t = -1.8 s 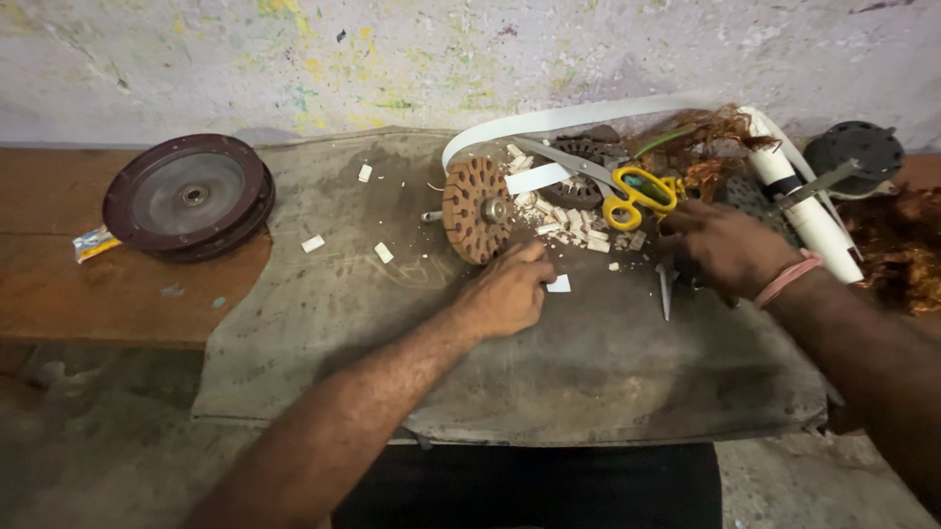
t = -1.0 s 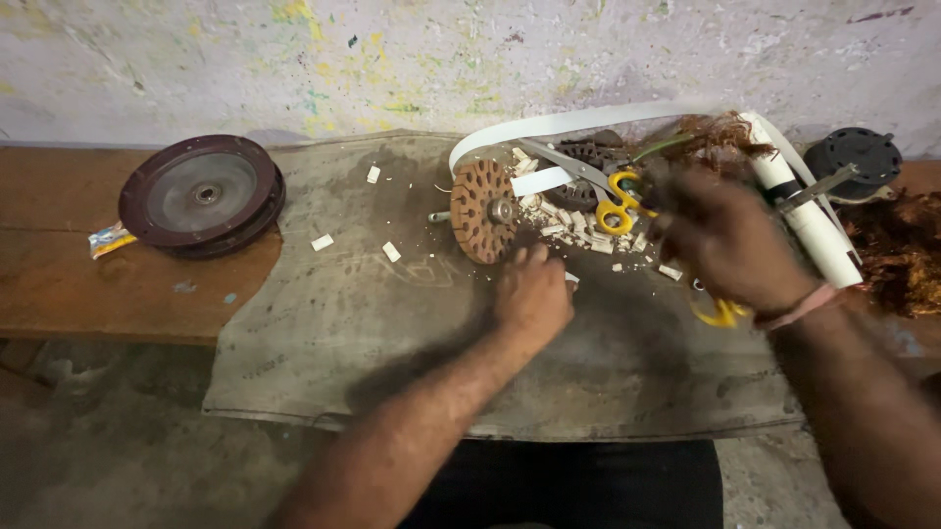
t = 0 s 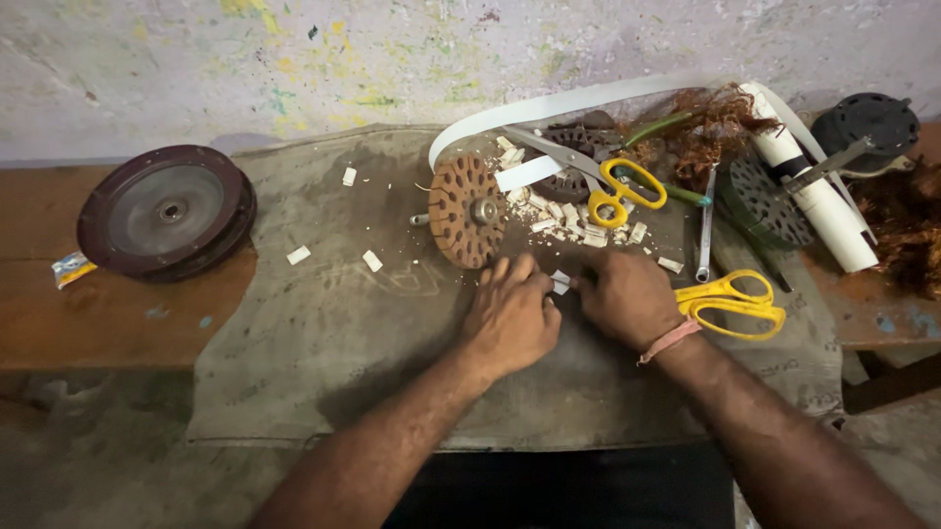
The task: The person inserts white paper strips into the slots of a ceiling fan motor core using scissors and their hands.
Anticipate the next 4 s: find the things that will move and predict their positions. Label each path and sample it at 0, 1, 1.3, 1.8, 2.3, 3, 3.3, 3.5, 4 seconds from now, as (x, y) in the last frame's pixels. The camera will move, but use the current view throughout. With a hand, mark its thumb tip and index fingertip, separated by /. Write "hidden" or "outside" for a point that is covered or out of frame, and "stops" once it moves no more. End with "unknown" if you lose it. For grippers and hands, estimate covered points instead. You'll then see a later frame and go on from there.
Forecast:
small white paper piece: (560, 282) (562, 278) (558, 276) (554, 274) (556, 274) (567, 280) (588, 270) (585, 274) (577, 283)
left hand: (549, 307)/(547, 291) (548, 287)/(543, 261) (537, 302)/(551, 243) (537, 308)/(542, 257) (538, 308)/(544, 266) (548, 275)/(551, 251) (571, 273)/(578, 254) (574, 283)/(582, 268) (462, 193)/(444, 187)
right hand: (574, 282)/(581, 267) (606, 290)/(582, 271) (597, 293)/(565, 273) (589, 291)/(556, 272) (593, 304)/(563, 280) (601, 317)/(587, 298) (595, 262)/(587, 258) (581, 263)/(574, 271) (583, 289)/(584, 266)

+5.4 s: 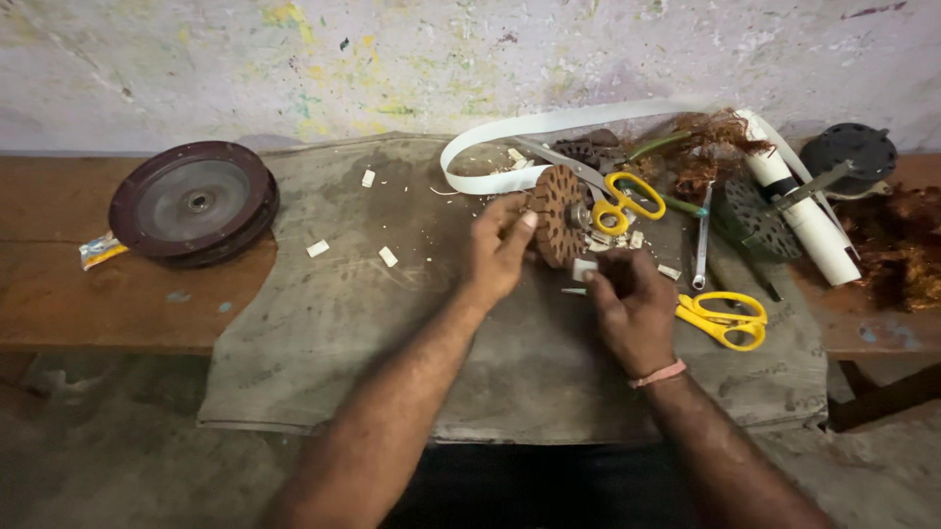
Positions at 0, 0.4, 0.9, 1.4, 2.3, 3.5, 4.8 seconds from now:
rusty slotted fan motor core: (557, 216) (545, 206) (543, 207) (548, 211) (553, 215) (487, 177) (478, 190)
small white paper piece: (584, 270) (529, 228) (531, 229) (536, 231) (577, 263) (592, 259) (534, 281)
left hand: (531, 217)/(530, 205) (516, 226)/(515, 221) (524, 229)/(521, 230) (528, 231)/(524, 233) (572, 271)/(566, 249) (471, 153)/(455, 120) (525, 275)/(523, 269)
right hand: (589, 272)/(600, 259) (540, 228)/(545, 216) (545, 236)/(550, 226) (541, 265)/(552, 249) (591, 258)/(593, 250) (601, 263)/(603, 248) (541, 281)/(537, 265)

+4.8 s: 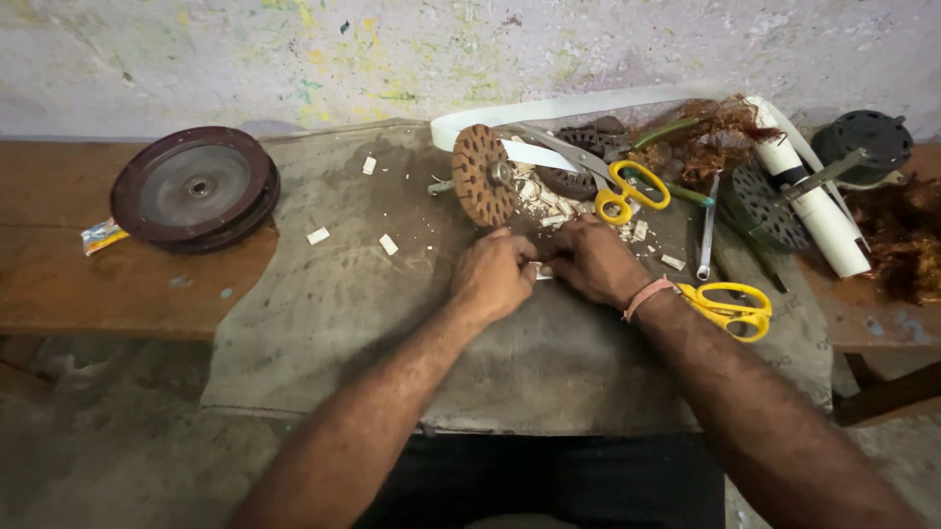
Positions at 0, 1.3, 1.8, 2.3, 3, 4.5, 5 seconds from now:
yellow-handled scissors: (685, 295) (685, 295) (726, 298) (706, 296) (669, 279) (655, 288) (656, 291)
left hand: (532, 265)/(530, 258) (523, 272)/(531, 272) (536, 282)/(534, 274) (553, 288)/(540, 280) (552, 292)/(537, 279) (522, 280)/(546, 235) (523, 278)/(539, 244)
right hand: (548, 271)/(544, 254) (561, 279)/(552, 273) (619, 293)/(604, 272) (592, 273)/(588, 255) (558, 267)/(555, 256) (574, 284)/(549, 264) (575, 294)/(552, 274)

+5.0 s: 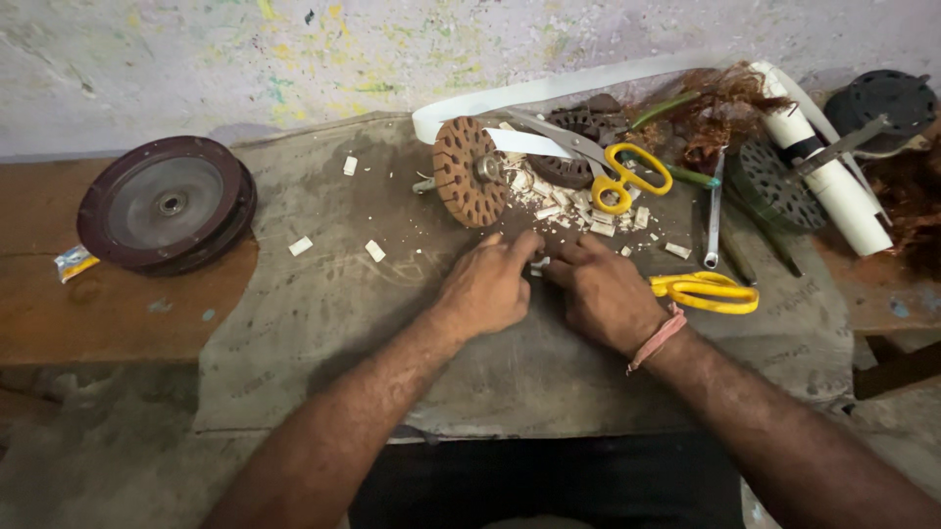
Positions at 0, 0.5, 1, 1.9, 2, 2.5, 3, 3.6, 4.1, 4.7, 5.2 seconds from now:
small white paper piece: (538, 266) (545, 271) (542, 269) (538, 108) (532, 110) (526, 120) (526, 131) (513, 119) hidden hidden hidden
left hand: (518, 281)/(533, 245) (533, 266)/(536, 249) (544, 269)/(545, 232) (527, 98)/(526, 76) (520, 105)/(521, 82) (514, 120)/(512, 109) (516, 133)/(511, 128) (501, 125)/(502, 122) (464, 98)/(467, 87) (463, 112)/(485, 113) (464, 114)/(487, 112)
right hand: (575, 295)/(548, 275) (581, 309)/(551, 285) (585, 305)/(563, 292) (540, 111)/(542, 94) (540, 115)/(543, 97) (532, 123)/(538, 109) (531, 134)/(539, 123) (509, 143)/(514, 117) (506, 150)/(516, 126) (456, 166)/(461, 153) (457, 166)/(460, 157)

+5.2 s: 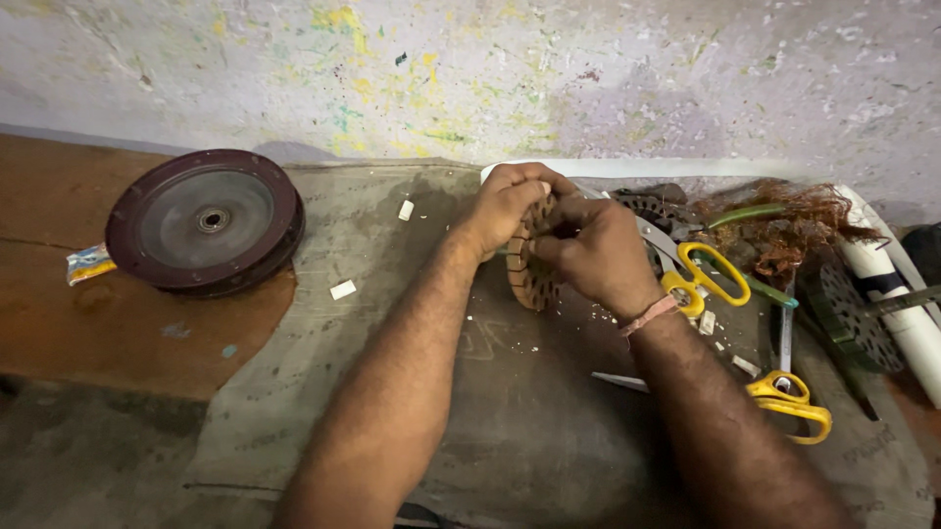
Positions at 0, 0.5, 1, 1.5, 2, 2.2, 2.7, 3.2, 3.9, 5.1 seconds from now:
rusty slotted fan motor core: (534, 250) (535, 251) (532, 250) (535, 253) (534, 251) (533, 251) (534, 253) (567, 245) (611, 257) (608, 262)
small white paper piece: hidden hidden (533, 241) (539, 243) (537, 243) (536, 244) (534, 244) (562, 249) (603, 257) (603, 256)
left hand: (544, 188)/(568, 190) (543, 191)/(568, 190) (542, 189)/(567, 190) (544, 188)/(569, 189) (543, 188)/(567, 188) (542, 190)/(568, 190) (543, 192)/(568, 192) (564, 162)/(559, 116) (596, 250)/(591, 251) (569, 275)/(592, 254)
right hand: (538, 247)/(542, 238) (532, 255)/(540, 235) (530, 251)/(547, 241) (553, 253)/(561, 240) (540, 255)/(556, 247) (543, 255)/(555, 247) (540, 255)/(552, 247) (547, 303)/(578, 166) (609, 307)/(603, 204) (608, 307)/(608, 208)

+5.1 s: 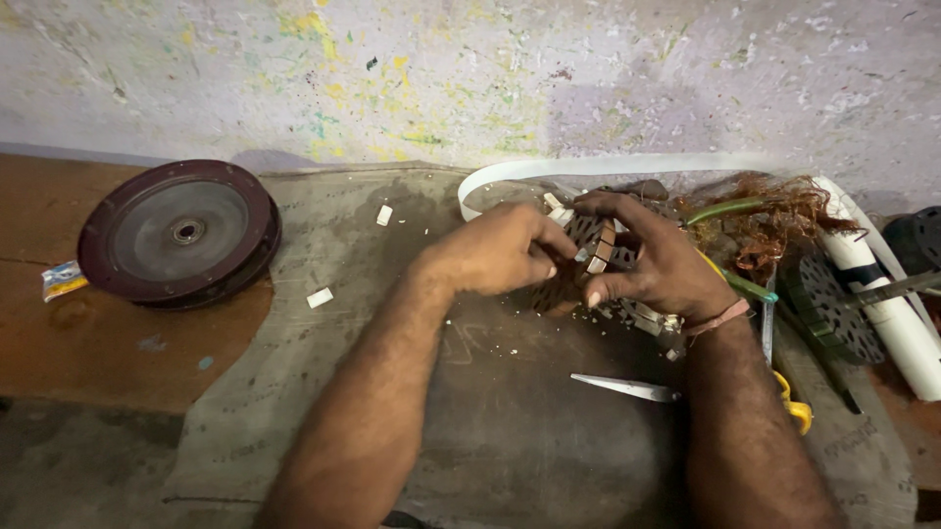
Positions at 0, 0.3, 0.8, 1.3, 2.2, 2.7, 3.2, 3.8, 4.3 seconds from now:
rusty slotted fan motor core: (587, 260) (587, 260) (569, 246) (552, 242) (561, 248) (564, 245) (562, 244) (557, 240) (542, 235)
small white paper piece: (581, 254) (581, 254) (570, 242) (572, 241) (574, 240) hidden hidden (570, 227) (553, 216)
left hand: (547, 275)/(570, 252) (546, 290)/(572, 257) (569, 246)/(552, 269) (555, 215)/(540, 230) (543, 235)/(550, 226) (546, 230)/(551, 220) (548, 225)/(552, 217) (541, 219)/(543, 218) (541, 210)/(535, 214)
right hand: (586, 306)/(585, 205) (584, 304)/(581, 204) (545, 270)/(577, 187) (535, 260)/(596, 159) (576, 285)/(575, 179) (565, 291)/(577, 173) (562, 289)/(577, 172) (553, 286)/(582, 160) (549, 245)/(578, 215)

